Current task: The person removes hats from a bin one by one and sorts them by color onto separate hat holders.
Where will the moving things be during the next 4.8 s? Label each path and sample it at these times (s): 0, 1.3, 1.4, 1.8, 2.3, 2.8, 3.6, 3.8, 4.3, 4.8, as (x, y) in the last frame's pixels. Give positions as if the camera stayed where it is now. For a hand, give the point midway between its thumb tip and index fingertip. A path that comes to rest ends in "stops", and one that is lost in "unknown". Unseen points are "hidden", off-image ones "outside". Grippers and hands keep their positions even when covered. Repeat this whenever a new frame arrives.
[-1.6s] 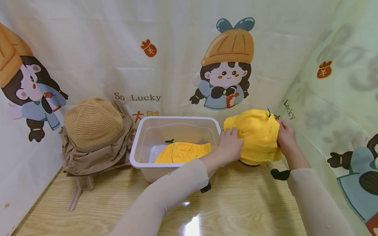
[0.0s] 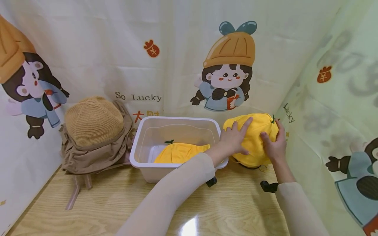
left hand: (253, 136) (261, 132) (261, 132) (249, 122) (211, 115) (174, 129) (157, 151) (159, 153) stops
right hand: (271, 124) (266, 119) (266, 120) (269, 118) (266, 110) (242, 106) (190, 121) (180, 124) (168, 125) (163, 140)

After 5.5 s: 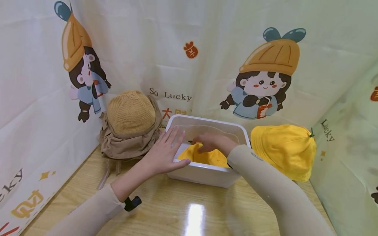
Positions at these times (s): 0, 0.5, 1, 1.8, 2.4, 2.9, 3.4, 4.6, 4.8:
yellow bucket hat with green sprout: (203, 157) (203, 157) (202, 157) (202, 156) (206, 153) (206, 148) (206, 138) (235, 121) (245, 116)
right hand: (195, 150) (194, 151) (193, 152) (194, 147) (199, 143) (202, 135) (210, 122) (246, 100) (258, 94)

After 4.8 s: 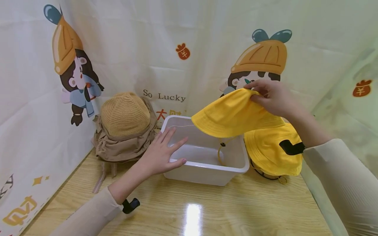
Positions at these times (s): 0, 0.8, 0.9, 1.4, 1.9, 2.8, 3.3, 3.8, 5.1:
yellow bucket hat with green sprout: (237, 114) (283, 97) (289, 96) (308, 96) (319, 97) (311, 109) (318, 112) (296, 112) hidden
right hand: (249, 93) (306, 71) (314, 69) (342, 65) (360, 66) (348, 82) (357, 86) (324, 93) unknown

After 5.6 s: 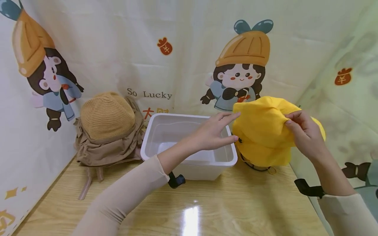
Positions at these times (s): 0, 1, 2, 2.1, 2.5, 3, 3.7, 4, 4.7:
yellow bucket hat with green sprout: (272, 123) (265, 136) (269, 139) (269, 139) (269, 140) (269, 138) (265, 135) (267, 133) (261, 137)
left hand: (240, 127) (259, 137) (271, 129) (269, 129) (266, 131) (266, 128) (270, 126) (272, 120) (266, 130)
right hand: (288, 123) (287, 118) (270, 110) (269, 111) (273, 117) (284, 98) (278, 113) (280, 105) (278, 118)

